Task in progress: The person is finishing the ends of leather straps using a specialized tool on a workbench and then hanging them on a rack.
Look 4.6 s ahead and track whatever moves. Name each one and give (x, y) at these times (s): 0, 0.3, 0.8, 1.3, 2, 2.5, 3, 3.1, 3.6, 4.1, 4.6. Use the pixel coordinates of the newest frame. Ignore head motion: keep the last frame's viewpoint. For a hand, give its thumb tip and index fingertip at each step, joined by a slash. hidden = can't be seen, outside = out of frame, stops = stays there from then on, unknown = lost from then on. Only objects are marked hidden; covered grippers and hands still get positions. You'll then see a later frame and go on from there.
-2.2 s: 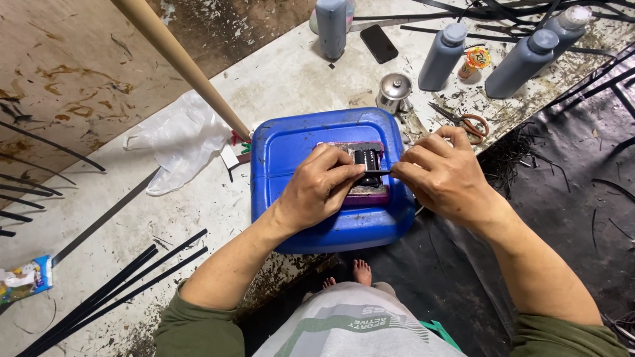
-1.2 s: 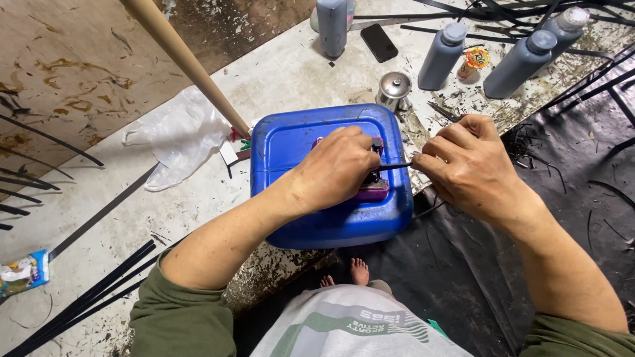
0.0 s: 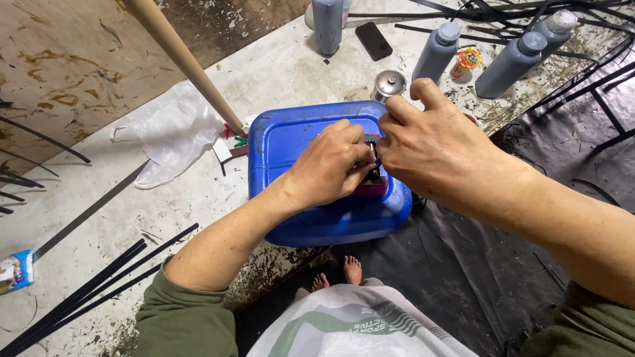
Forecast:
black leather strap: (377, 159) (374, 159) (389, 163) (466, 152) (450, 162) (449, 168) (413, 233) (406, 243) (408, 288) (382, 307) (345, 327)
left hand: (374, 165)/(364, 165) (374, 167)/(361, 168) (388, 165)/(380, 166) (336, 220)/(334, 111) (332, 203)/(327, 116) (331, 190)/(316, 149) (411, 257)/(407, 253) (408, 257)/(407, 263) (399, 291)/(403, 300) (369, 304)/(374, 306) (328, 328)/(333, 329)
right hand: (393, 146)/(401, 155) (390, 152)/(398, 159) (420, 161)/(413, 153) (480, 147)/(499, 149) (464, 158)/(483, 163) (462, 168)/(476, 169) (427, 238)/(438, 247) (428, 250)/(430, 256) (426, 304)/(424, 310) (401, 328)/(402, 330) (360, 347)/(376, 343)

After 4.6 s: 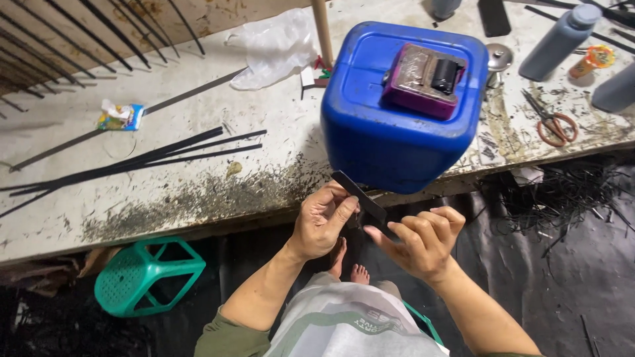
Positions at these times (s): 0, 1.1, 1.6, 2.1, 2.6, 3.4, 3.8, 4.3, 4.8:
black leather strap: (367, 204) (152, 255) (114, 292) (114, 295) (123, 315) (130, 328) (127, 337) (129, 336) (133, 327)
left hand: (353, 198)/(356, 203) (165, 259)/(174, 272) (124, 287)/(135, 302) (107, 300)/(123, 309) (86, 338)/(100, 339) (106, 352)/(114, 349) (117, 352)/(123, 349) (127, 347)/(131, 341) outside
right hand: (373, 226)/(388, 225) (189, 263)/(195, 261) (154, 274)/(159, 277) (184, 281)/(176, 291) (176, 287)/(169, 297) (174, 295)/(171, 303) (161, 309)/(161, 318) (150, 318)/(153, 319) (176, 287)/(177, 290)

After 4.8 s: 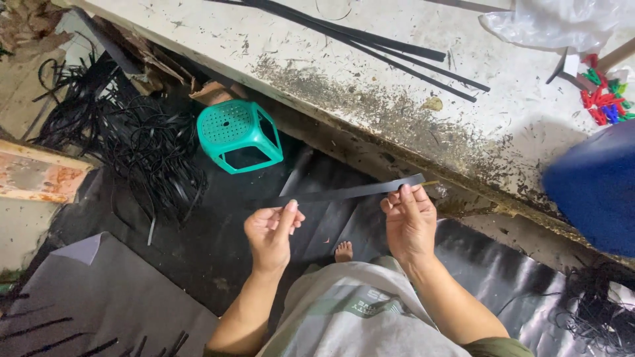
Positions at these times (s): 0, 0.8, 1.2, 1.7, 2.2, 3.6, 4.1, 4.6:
black leather strap: (342, 193) (360, 197) (379, 206) (365, 187) (394, 159) (383, 123) (299, 96) (193, 24)
left hand: (293, 205)/(295, 205) (338, 209)/(339, 203) (345, 213)/(346, 206) (305, 207)/(308, 209) (274, 203)/(278, 216) (285, 178)/(292, 187) (247, 141)/(255, 152) (159, 92)/(169, 103)
right hand: (405, 187)/(403, 190) (378, 197)/(377, 199) (376, 203)/(377, 205) (436, 168)/(432, 171) (504, 117)/(491, 124) (447, 43)/outside (323, 18)/outside outside

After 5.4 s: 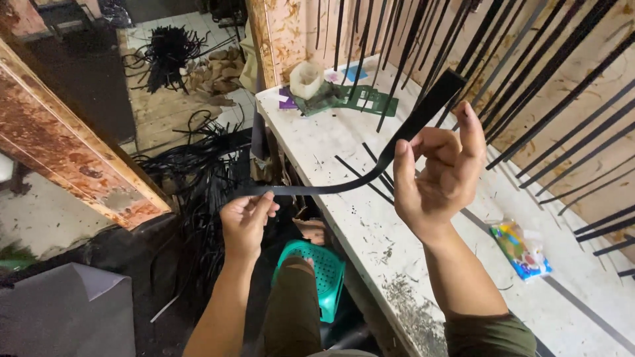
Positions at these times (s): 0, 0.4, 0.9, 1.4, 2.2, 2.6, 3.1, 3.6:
black leather strap: (367, 178) (353, 134) (322, 65) outside outside outside outside outside
left hand: (270, 195)/(274, 204) (272, 162)/(275, 167) (265, 118)/(268, 127) (256, 29)/(260, 31) outside outside outside outside
right hand: (406, 139)/(466, 115) (376, 88)/(424, 57) outside outside outside outside unknown

